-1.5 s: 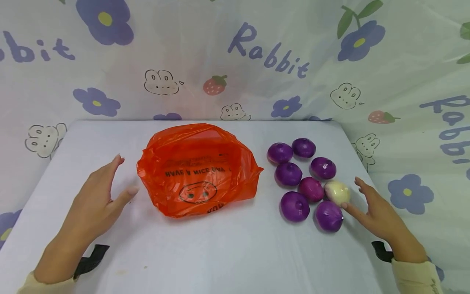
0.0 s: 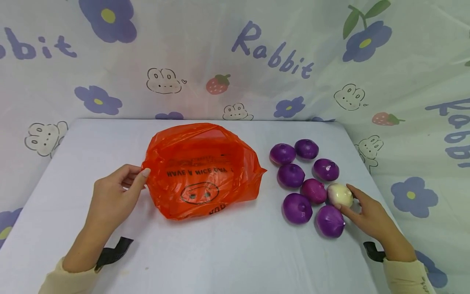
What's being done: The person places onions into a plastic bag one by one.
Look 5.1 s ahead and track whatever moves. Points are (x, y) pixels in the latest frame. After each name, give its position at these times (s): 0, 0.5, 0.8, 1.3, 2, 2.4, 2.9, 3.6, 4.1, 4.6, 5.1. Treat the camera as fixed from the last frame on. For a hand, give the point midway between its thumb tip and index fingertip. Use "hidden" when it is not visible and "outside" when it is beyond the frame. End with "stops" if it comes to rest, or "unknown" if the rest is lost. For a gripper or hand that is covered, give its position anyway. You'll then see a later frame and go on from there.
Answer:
peeled white onion: (340, 195) (341, 195) (341, 194) (343, 191) (336, 186) (327, 185) (309, 185) (274, 186) (240, 188) (217, 182) (206, 171)
right hand: (338, 197) (338, 198) (338, 197) (342, 192) (334, 189) (324, 187) (307, 188) (270, 189) (236, 189) (212, 183) (200, 175)

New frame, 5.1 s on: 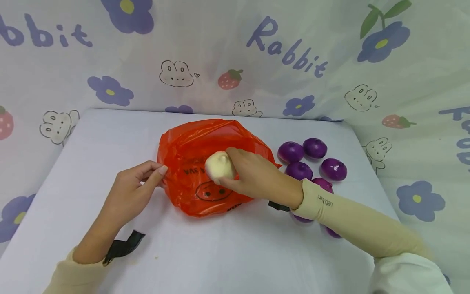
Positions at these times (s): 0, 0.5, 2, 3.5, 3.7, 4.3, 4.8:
peeled white onion: (220, 167) (203, 157) (188, 148) (183, 146) stops
right hand: (214, 171) (197, 162) (170, 149) (171, 145) (177, 148) (185, 158) (191, 161)

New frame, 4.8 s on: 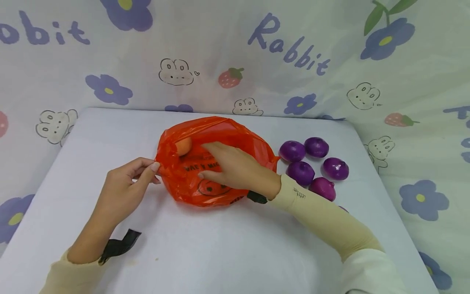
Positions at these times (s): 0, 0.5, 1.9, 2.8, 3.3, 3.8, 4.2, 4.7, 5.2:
purple onion: (310, 199) (310, 199) (310, 199) (300, 205) (299, 205) (298, 205) (297, 205) (292, 203) (274, 192)
right hand: (191, 161) (208, 171) (293, 200) (296, 206) (294, 206) (293, 206) (291, 208) (285, 206) (269, 196)

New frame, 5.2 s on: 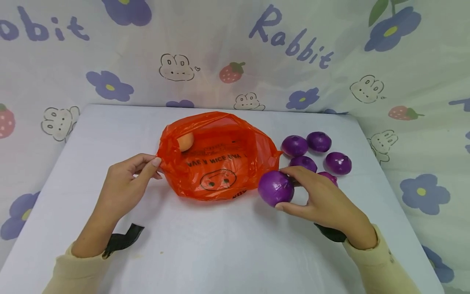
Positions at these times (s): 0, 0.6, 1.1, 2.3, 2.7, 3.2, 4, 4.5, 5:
purple onion: (276, 189) (249, 175) (226, 166) (210, 148) (209, 139) (204, 134) stops
right hand: (271, 191) (245, 178) (219, 166) (200, 148) (201, 139) (196, 132) stops

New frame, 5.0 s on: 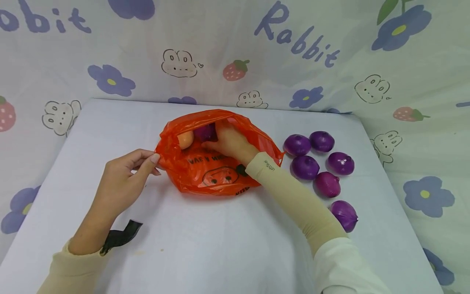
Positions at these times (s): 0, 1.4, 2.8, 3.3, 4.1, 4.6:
right hand: (195, 131) (203, 145) (288, 185) (317, 193) (338, 213) (338, 220)

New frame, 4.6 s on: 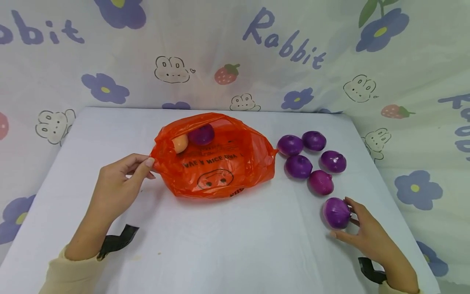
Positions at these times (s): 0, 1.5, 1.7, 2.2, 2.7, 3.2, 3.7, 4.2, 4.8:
purple onion: (336, 213) (330, 214) (326, 214) (316, 215) (302, 211) (278, 202) (259, 180) (237, 167) (224, 151)
right hand: (332, 217) (323, 217) (320, 218) (310, 217) (296, 214) (272, 205) (254, 183) (234, 171) (218, 153)

